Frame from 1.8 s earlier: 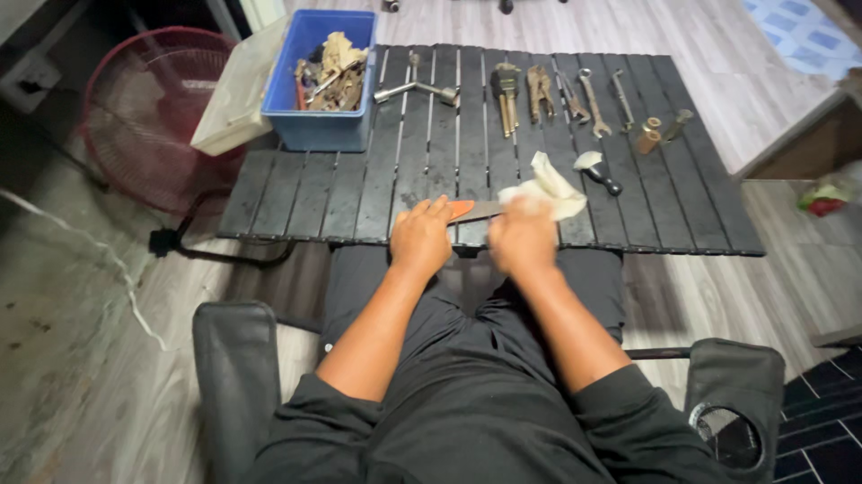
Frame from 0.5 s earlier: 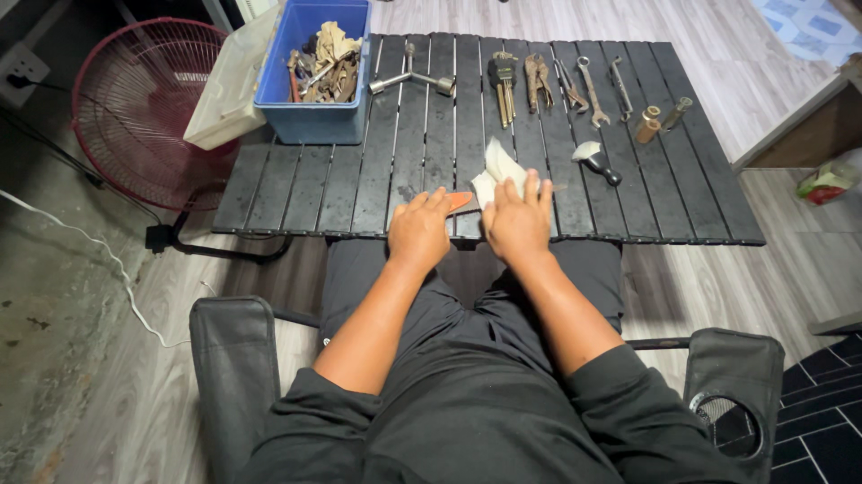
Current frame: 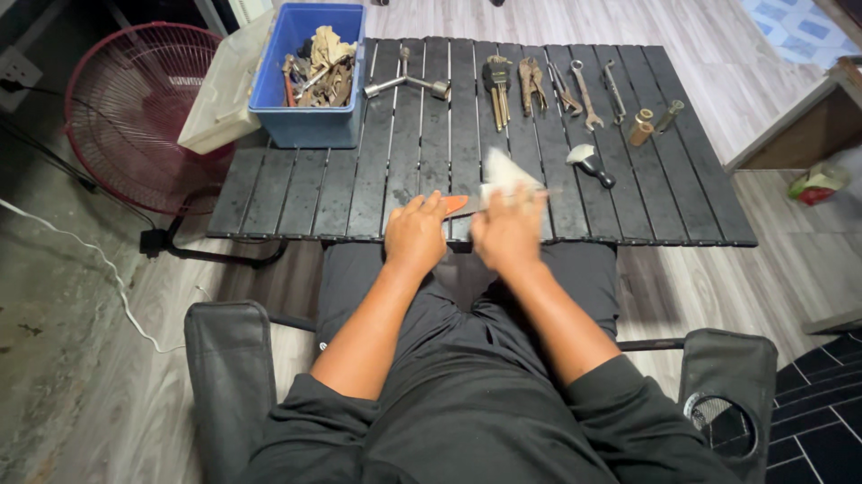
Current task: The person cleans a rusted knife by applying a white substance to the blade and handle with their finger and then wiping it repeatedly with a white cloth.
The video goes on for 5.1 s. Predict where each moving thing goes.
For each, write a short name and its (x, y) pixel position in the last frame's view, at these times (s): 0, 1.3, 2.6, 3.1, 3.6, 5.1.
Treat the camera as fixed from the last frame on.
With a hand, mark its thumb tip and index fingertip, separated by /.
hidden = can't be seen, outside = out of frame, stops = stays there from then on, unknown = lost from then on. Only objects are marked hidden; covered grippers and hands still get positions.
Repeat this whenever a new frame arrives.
white cloth: (506, 176) (485, 186) (549, 179) (520, 175) (476, 175) (477, 179)
right hand: (480, 219)/(496, 194) (473, 222)/(482, 197) (519, 212)/(513, 177) (492, 221)/(495, 178) (482, 225)/(481, 176) (485, 215)/(486, 191)

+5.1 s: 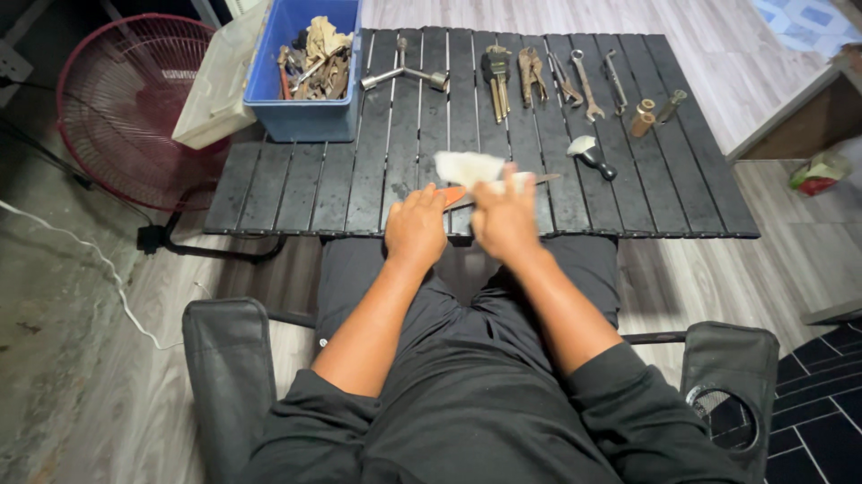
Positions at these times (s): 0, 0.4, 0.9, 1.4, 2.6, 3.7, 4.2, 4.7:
orange-handled knife: (462, 195) (465, 196) (473, 194) (472, 198) (482, 198) (479, 199) (484, 197) (478, 198)
white cloth: (474, 169) (477, 168) (532, 184) (498, 173) (465, 230) (460, 235) (473, 214) (559, 170)
left hand: (437, 214)/(440, 193) (436, 213)/(442, 196) (436, 215)/(442, 195) (440, 213)/(445, 190) (466, 193)/(467, 190) (452, 203)/(452, 200) (479, 186)/(469, 184) (444, 193)/(440, 174)
right hand: (483, 207)/(483, 182) (479, 216)/(484, 187) (492, 212)/(501, 198) (509, 201)/(512, 191) (478, 222)/(486, 193) (476, 220)/(489, 193) (478, 220)/(489, 190) (579, 179)/(581, 164)

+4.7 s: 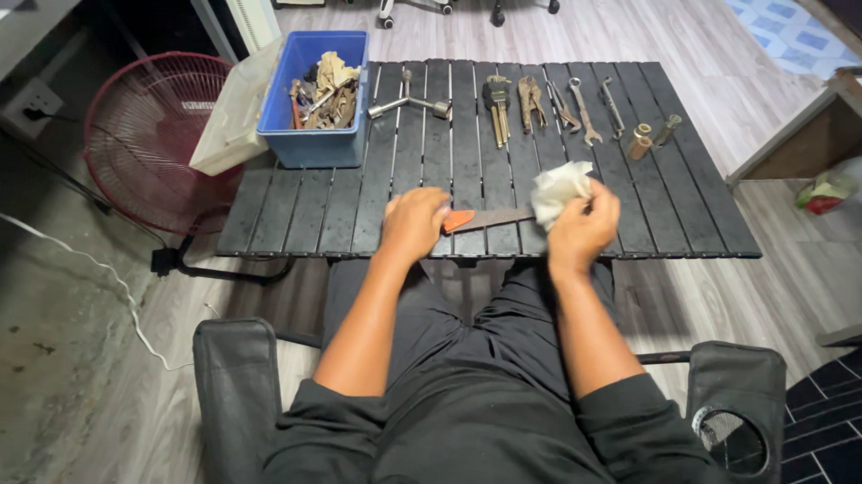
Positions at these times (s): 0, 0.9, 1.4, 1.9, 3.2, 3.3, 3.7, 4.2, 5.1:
white cloth: (559, 190) (542, 201) (533, 203) (527, 193) (493, 205) (485, 206) (505, 208) (510, 207) (539, 197)
left hand: (449, 213)/(445, 195) (434, 225)/(439, 206) (439, 221)/(442, 204) (429, 240)/(454, 226) (457, 248)/(456, 233) (456, 248)/(453, 235) (457, 246)/(449, 238) (472, 237)/(461, 230) (460, 246)/(451, 239)
right hand: (578, 198)/(580, 183) (504, 218)/(508, 218) (535, 213)/(542, 201) (542, 202)/(541, 191) (480, 247)/(473, 218) (480, 238)/(469, 212) (506, 233)/(505, 232) (506, 222)/(495, 206) (542, 194)/(536, 188)

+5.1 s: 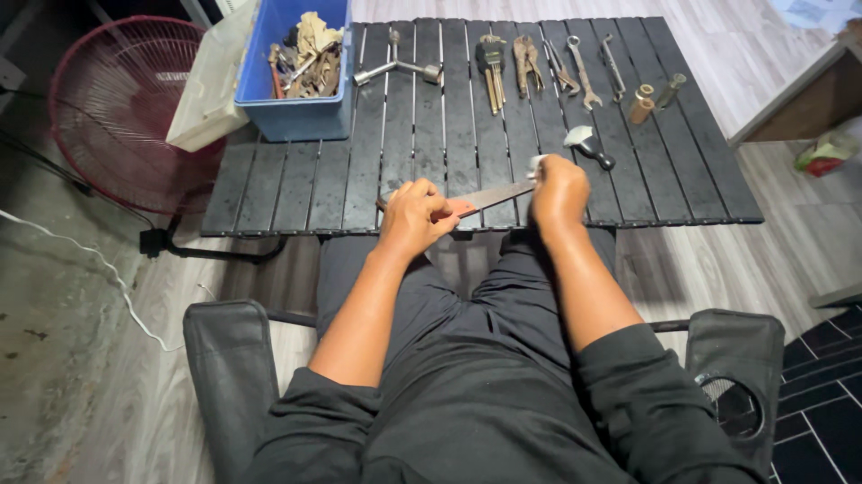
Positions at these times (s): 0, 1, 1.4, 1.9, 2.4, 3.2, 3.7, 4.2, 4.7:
white cloth: (536, 165) (467, 188) (470, 187) (468, 184) (465, 185) (496, 171) (533, 163) (524, 164) (498, 160)
left hand: (453, 220)/(444, 213) (445, 220)/(443, 212) (447, 219)/(446, 210) (445, 219)/(447, 206) (448, 220)/(449, 210) (447, 219)/(446, 211) (446, 216)/(446, 208) (460, 214)/(454, 197) (468, 197)/(458, 190)
right hand: (539, 162)/(533, 156) (470, 194)/(469, 180) (493, 197)/(475, 187) (477, 195)/(476, 186) (477, 195)/(473, 185) (515, 185)/(507, 177) (541, 167)/(531, 164) (533, 171)/(525, 161) (505, 177)/(506, 163)

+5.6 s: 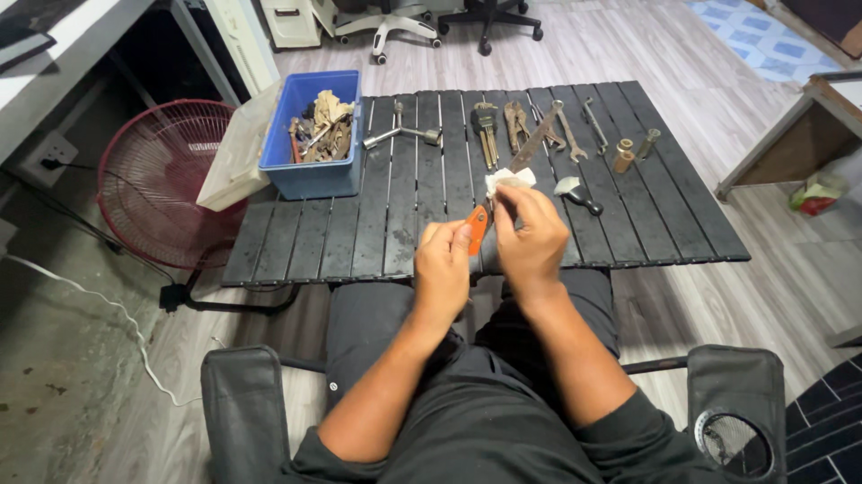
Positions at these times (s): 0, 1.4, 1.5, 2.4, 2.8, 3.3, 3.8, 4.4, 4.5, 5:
orange-handled knife: (490, 200) (493, 219) (494, 217) (490, 249) (483, 251) (476, 253) stops
white cloth: (509, 181) (553, 150) (529, 177) (526, 222) (540, 222) (498, 233) (482, 237) (527, 228) (517, 230) (568, 226)
left hand: (463, 227)/(465, 224) (465, 233)/(465, 234) (466, 230)/(467, 231) (468, 269)/(470, 259) (462, 274)/(461, 266) stops
right hand: (501, 199)/(503, 185) (549, 164)/(542, 153) (527, 195)/(519, 182) (521, 228)/(517, 223) (534, 227)/(527, 221) (499, 245)/(493, 239) (486, 260)/(476, 250) (526, 247)/(522, 229) (504, 262)/(497, 236) (551, 232)/(550, 207)

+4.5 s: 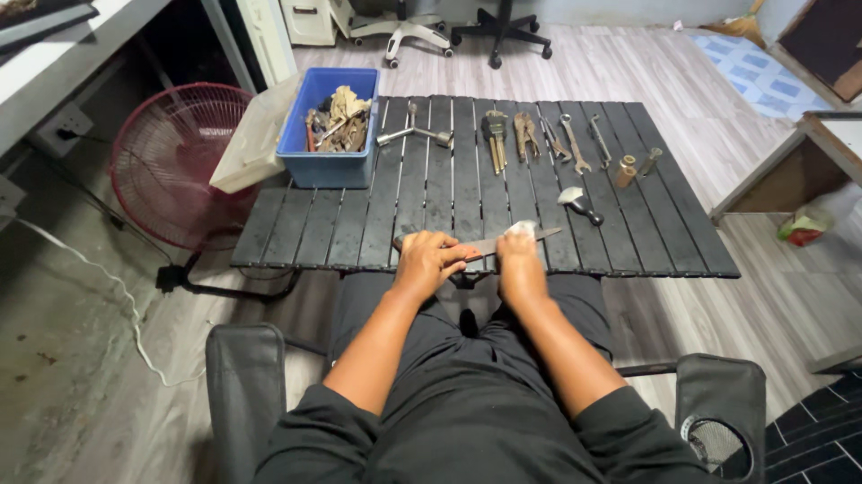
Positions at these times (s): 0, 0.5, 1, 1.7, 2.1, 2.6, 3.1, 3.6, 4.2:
white cloth: (521, 230) (570, 229) (542, 233) (510, 234) (518, 232) (544, 226) (503, 231) (491, 239) (541, 227)
right hand: (507, 260)/(501, 234) (553, 234)/(554, 210) (521, 238)/(517, 233) (510, 245)/(506, 242) (519, 240)/(513, 238) (527, 243)/(527, 237) (496, 257)/(499, 232) (495, 268)/(488, 239) (527, 240)/(530, 223)

